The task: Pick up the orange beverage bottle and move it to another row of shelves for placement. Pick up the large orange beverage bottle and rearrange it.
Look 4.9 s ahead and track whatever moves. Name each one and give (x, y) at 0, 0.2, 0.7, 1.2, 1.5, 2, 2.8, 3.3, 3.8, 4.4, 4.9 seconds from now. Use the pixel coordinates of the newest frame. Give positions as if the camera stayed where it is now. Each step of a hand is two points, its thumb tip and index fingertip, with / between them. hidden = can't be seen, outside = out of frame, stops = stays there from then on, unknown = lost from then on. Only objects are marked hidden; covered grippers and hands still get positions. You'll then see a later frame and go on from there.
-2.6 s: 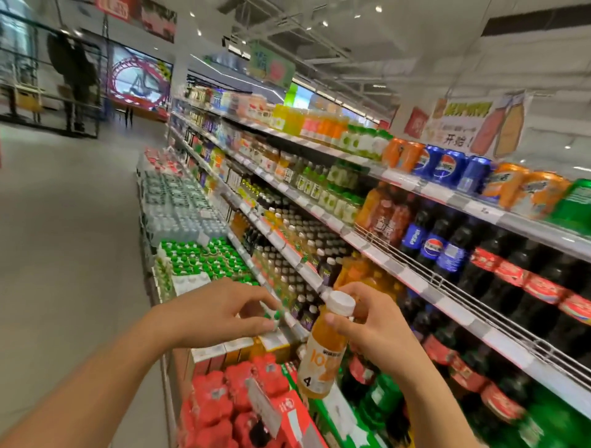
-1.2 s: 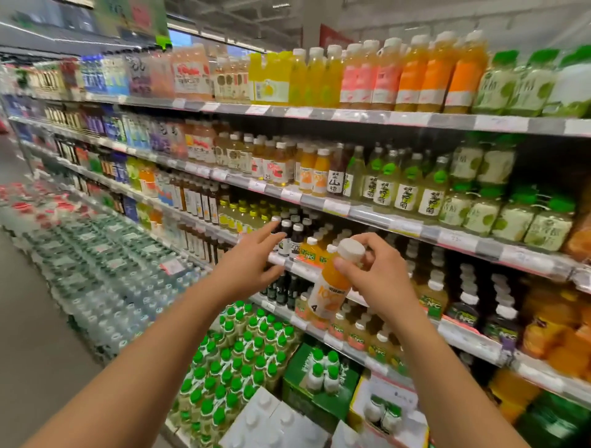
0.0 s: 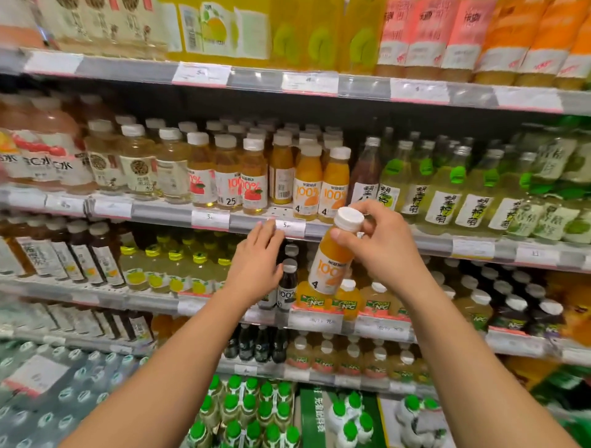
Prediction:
orange juice bottle with white cap: (333, 253) (336, 249) (323, 186) (307, 177) (304, 184) (303, 186) (298, 183) (298, 179) (298, 179) (298, 179) hidden
left hand: (281, 266)/(280, 230) (276, 265)/(280, 231) (268, 262)/(275, 231) (268, 260)/(275, 238) (269, 260)/(274, 249) (270, 261)/(275, 251) (270, 259)/(274, 249) (267, 257)/(273, 252) (332, 309)/(337, 298) outside outside
right hand: (331, 231)/(343, 216) (321, 225)/(334, 210) (294, 155)/(310, 145) (274, 150)/(288, 132) (271, 154)/(283, 137) (275, 151)/(286, 146) (280, 171)/(284, 141) (272, 232)/(276, 219) (349, 365)/(354, 340) outside outside

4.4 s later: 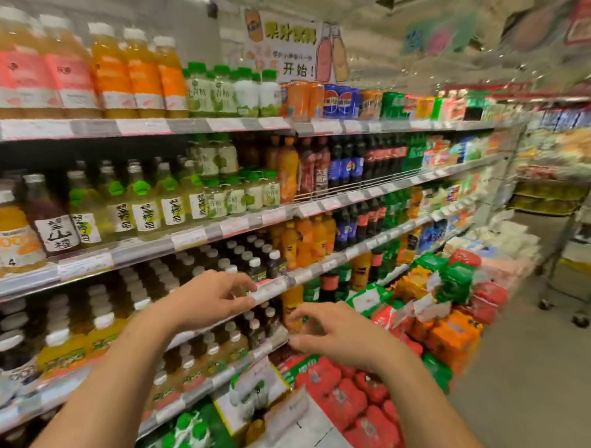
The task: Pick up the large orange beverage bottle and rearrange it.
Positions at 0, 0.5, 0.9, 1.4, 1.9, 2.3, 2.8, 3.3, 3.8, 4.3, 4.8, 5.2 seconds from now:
orange soda bottle with yellow cap: (291, 244) (291, 244) (291, 244) (291, 244) (299, 249) (297, 253) (298, 250) (315, 245) (359, 237) (397, 230) (413, 224) (421, 219)
left hand: (256, 298)/(260, 290) (353, 288)/(349, 281) (335, 251)/(329, 242) (315, 228)/(311, 235) (317, 233)/(315, 238) (315, 233)/(304, 228) (322, 230)/(306, 226) (341, 227)/(327, 220) (384, 219)/(369, 208) (421, 213)/(408, 202) (437, 206)/(425, 200) (442, 202)/(436, 194)
right hand: (292, 336)/(289, 317) (432, 311)/(419, 296) (422, 287)/(413, 276) (373, 273)/(364, 259) (352, 272)/(342, 262) (345, 277)/(332, 263) (348, 279)/(334, 262) (351, 273)/(339, 260) (391, 261)/(379, 249) (428, 238)/(420, 227) (445, 221)/(435, 215) (439, 207)/(431, 201)

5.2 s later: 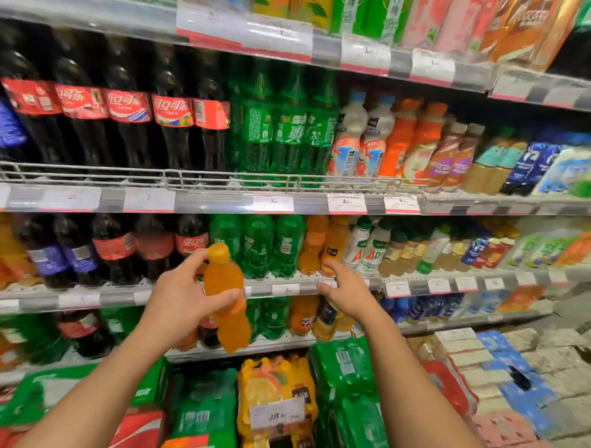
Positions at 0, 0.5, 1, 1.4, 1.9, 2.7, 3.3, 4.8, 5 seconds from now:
orange soda bottle with yellow cap: (227, 298) (238, 299) (240, 300) (256, 293) (282, 285) (323, 253) (333, 247) (328, 254) (327, 255)
orange drink bottle with black logo label: (336, 245) (336, 245) (334, 247) (337, 256) (360, 283) (392, 271) (394, 269) (384, 274) (384, 275)
left hand: (237, 291)/(225, 263) (253, 291)/(243, 263) (257, 290)/(245, 262) (269, 285)/(262, 258) (292, 277)/(285, 250) (351, 250)/(334, 230) (362, 235)/(345, 234) (354, 219)/(339, 219) (350, 218)/(334, 224)
right hand: (319, 285)/(325, 262) (337, 247)/(346, 237) (338, 238)/(348, 240) (339, 249)/(346, 241) (371, 272)/(378, 265) (409, 262)/(410, 256) (412, 259)/(413, 254) (398, 262)/(400, 254) (398, 263)/(400, 255)

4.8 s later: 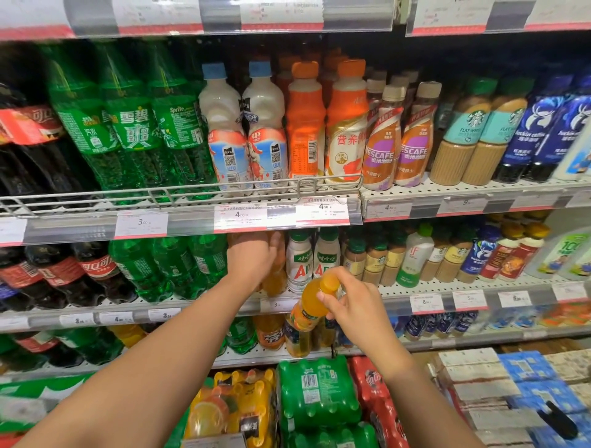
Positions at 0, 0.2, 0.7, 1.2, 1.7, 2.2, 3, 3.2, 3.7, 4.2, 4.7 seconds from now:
orange drink bottle with black logo label: (313, 302) (312, 303) (313, 307) (310, 309) (267, 326) (94, 395) outside outside outside outside outside
left hand: (277, 230)/(264, 230) (273, 229)/(259, 237) (277, 225)/(260, 230) (253, 245)/(248, 249) (189, 292)/(201, 289) outside outside outside outside outside outside
right hand: (319, 291)/(321, 280) (318, 292)/(321, 282) (319, 295)/(321, 286) (313, 298)/(315, 286) (267, 308)/(270, 294) (77, 384)/(87, 363) outside outside outside outside outside

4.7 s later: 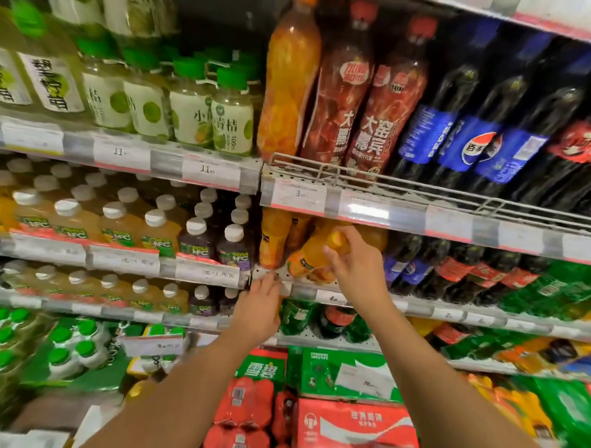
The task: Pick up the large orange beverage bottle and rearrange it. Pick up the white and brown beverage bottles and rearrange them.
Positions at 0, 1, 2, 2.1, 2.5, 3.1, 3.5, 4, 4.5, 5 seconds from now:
orange drink bottle with black logo label: (314, 253) (298, 245) (300, 247) (300, 247) (299, 248) (300, 247) (301, 247) (301, 247) hidden hidden
left hand: (273, 315)/(278, 283) (267, 321)/(278, 289) (288, 232)/(274, 228) (287, 235)/(274, 225) (286, 242)/(268, 225) (285, 242)/(271, 219) (281, 237)/(271, 209) (333, 337)/(327, 308) outside outside
right hand: (325, 245)/(332, 234) (310, 222)/(315, 232) (321, 237)/(317, 243) (322, 238)/(317, 243) (320, 237)/(316, 243) (315, 232)/(317, 236) (311, 247)/(319, 235) (367, 367)/(367, 336) outside outside

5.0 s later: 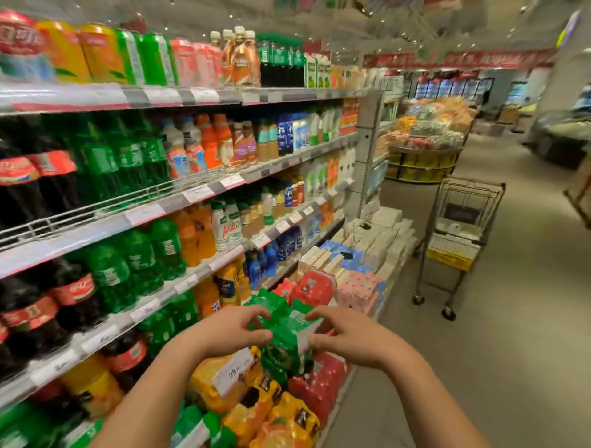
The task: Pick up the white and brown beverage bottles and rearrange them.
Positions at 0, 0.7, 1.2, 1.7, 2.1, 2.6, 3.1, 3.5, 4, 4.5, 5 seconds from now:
brown coffee bottle with green cap and white label: hidden (320, 128) (320, 128) (320, 128) (320, 128) (320, 128) (320, 128) (320, 128) (322, 127) (330, 127) (339, 156)
left hand: (273, 333)/(271, 317) (289, 245)/(285, 239) (294, 226)/(289, 223) (284, 231)/(272, 227) (287, 235)/(270, 227) (288, 232)/(276, 233) (302, 209)/(294, 209) (312, 203)/(304, 203) (297, 198)/(290, 200) (282, 193)/(274, 192) (275, 198)/(261, 194)
right hand: (305, 337)/(304, 315) (330, 247)/(326, 242) (341, 212)/(338, 208) (343, 192)/(336, 189) (340, 192)/(333, 191) (338, 169)/(332, 164) (326, 124)/(324, 109) (320, 121)/(320, 111) (323, 116)/(324, 112) (331, 120)/(332, 117) (342, 148)/(341, 143)

